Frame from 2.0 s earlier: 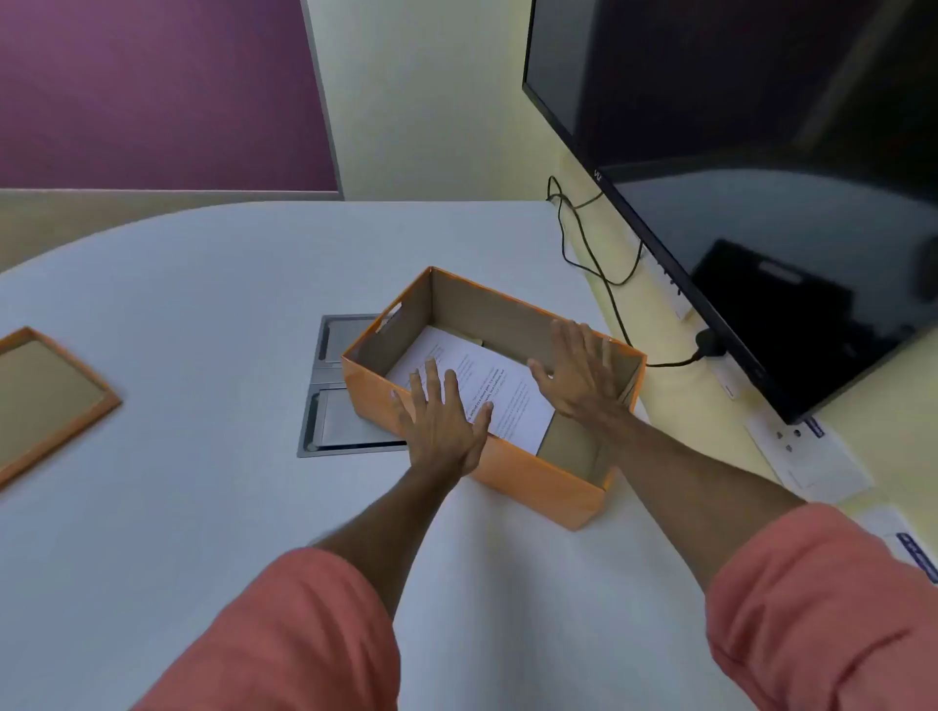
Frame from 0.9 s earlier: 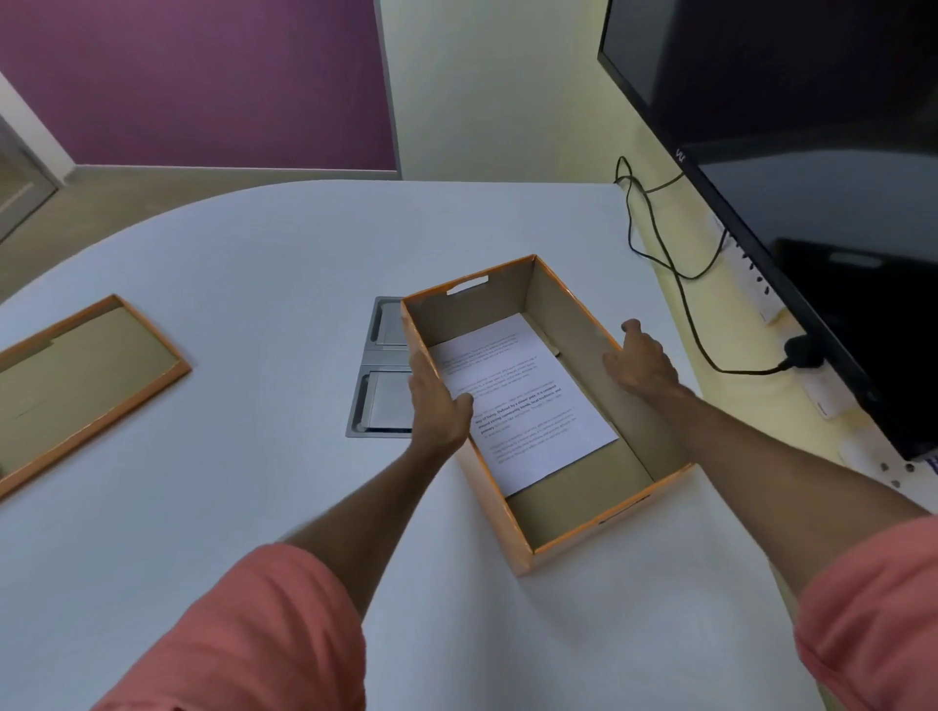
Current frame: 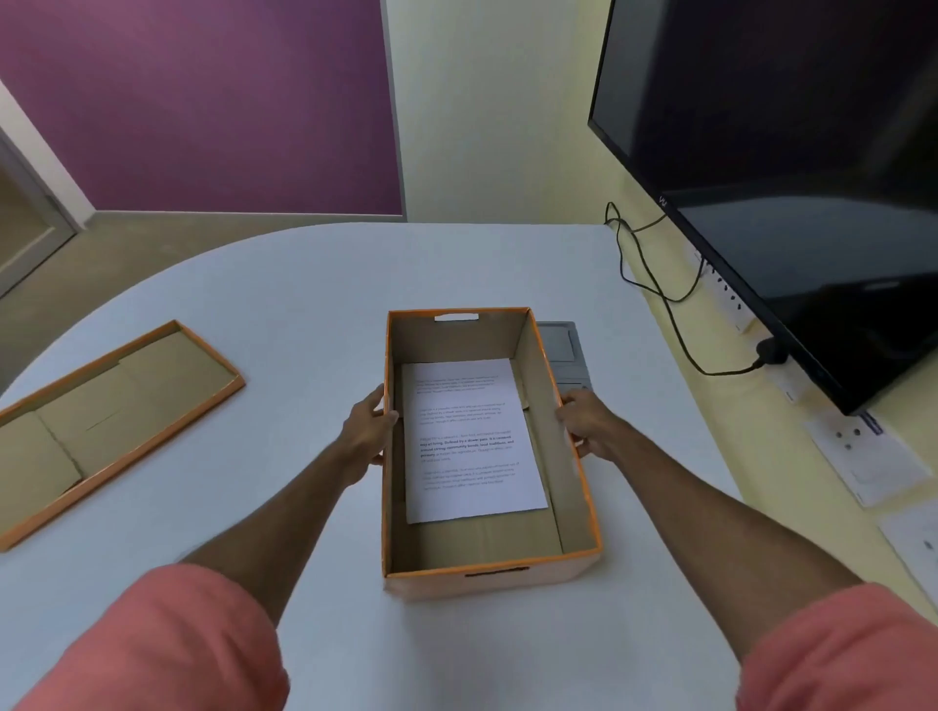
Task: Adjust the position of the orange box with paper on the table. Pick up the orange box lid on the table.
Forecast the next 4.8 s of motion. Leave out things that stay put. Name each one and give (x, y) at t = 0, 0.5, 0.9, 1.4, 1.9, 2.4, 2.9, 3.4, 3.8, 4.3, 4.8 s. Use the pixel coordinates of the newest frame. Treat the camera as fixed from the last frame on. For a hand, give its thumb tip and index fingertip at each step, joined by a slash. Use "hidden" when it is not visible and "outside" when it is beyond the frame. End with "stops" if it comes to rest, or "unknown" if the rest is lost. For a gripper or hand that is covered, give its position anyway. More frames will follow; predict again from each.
orange cardboard box: (481, 447) (456, 499) (471, 514) (477, 514) (531, 450) stops
orange box lid: (103, 422) (103, 422) (103, 422) (103, 422) (103, 422) (103, 422) (103, 422) (103, 422) (104, 423) (140, 437) (152, 442)
left hand: (395, 413)/(385, 387) (338, 473)/(324, 446) (344, 500)/(328, 474) (356, 500)/(335, 478) (322, 472)/(301, 423) (189, 459)/(170, 410) (46, 442)/(39, 405) (34, 466)/(30, 437) (78, 475)/(68, 448) (86, 443)/(79, 419) (56, 428)/(54, 431)
right hand: (562, 418)/(552, 417) (530, 505)/(524, 501) (536, 523)/(527, 511) (532, 507)/(537, 497) (408, 461)/(449, 416) (235, 442)/(282, 385) (81, 422)/(139, 375) (68, 450)/(120, 415) (113, 464)/(148, 428) (167, 444)/(195, 408) (186, 436)/(229, 408)

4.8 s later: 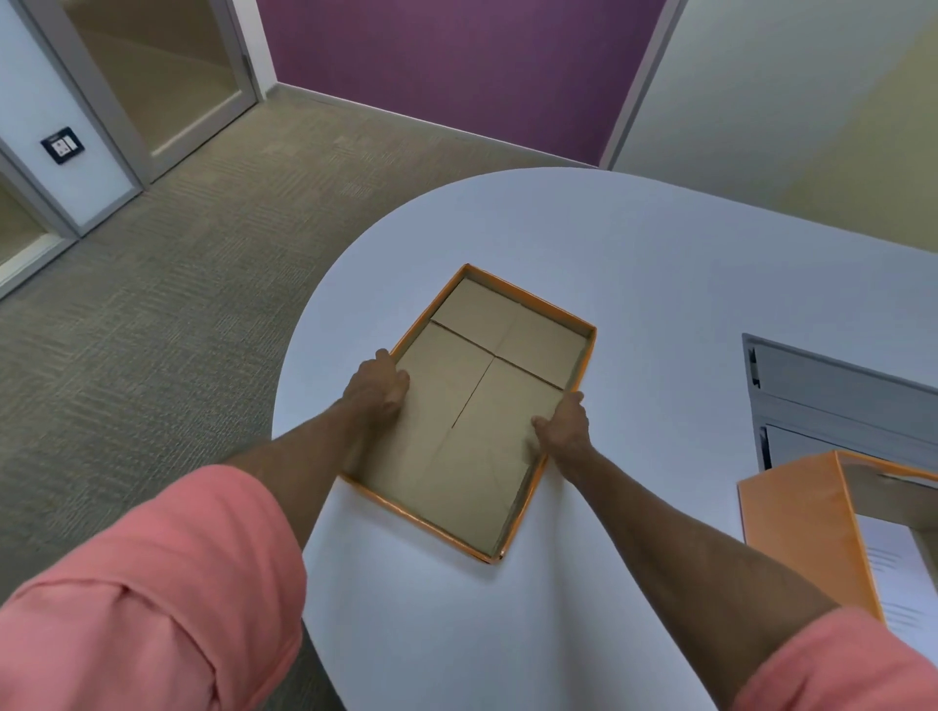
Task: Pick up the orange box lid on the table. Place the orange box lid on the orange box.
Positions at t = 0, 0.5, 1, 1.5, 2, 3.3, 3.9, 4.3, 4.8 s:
orange box lid: (472, 408) (515, 400) (754, 407) outside outside outside outside outside outside
left hand: (403, 370)/(388, 368) (426, 362)/(424, 351) (646, 403)/(634, 370) outside outside outside/(911, 450) outside/(876, 508) outside/(858, 552) outside/(858, 583)
right hand: (538, 423)/(577, 400) (619, 417)/(619, 387) (912, 432)/(934, 380) outside outside outside outside outside outside

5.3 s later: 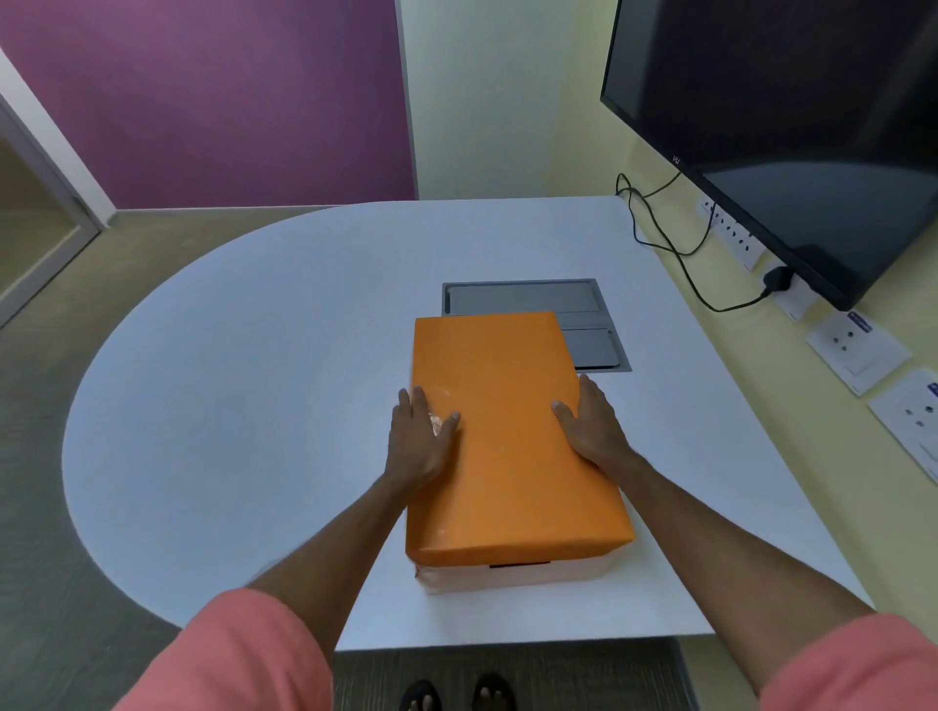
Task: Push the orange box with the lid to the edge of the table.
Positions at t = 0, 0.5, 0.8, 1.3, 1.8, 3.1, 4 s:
orange box lid: (506, 432) (500, 433) (498, 436) (499, 436) (506, 442) (507, 443) (672, 442)
left hand: (457, 413)/(419, 387) (482, 456)/(446, 412) (484, 459)/(447, 416) (478, 415)/(443, 376) (485, 381)/(453, 348) (408, 374)/(423, 409) (602, 422)/(571, 407)
right hand: (553, 402)/(579, 379) (531, 459)/(552, 416) (528, 464)/(550, 421) (507, 417)/(531, 377) (496, 366)/(516, 338) (588, 397)/(570, 421) (739, 419)/(738, 421)

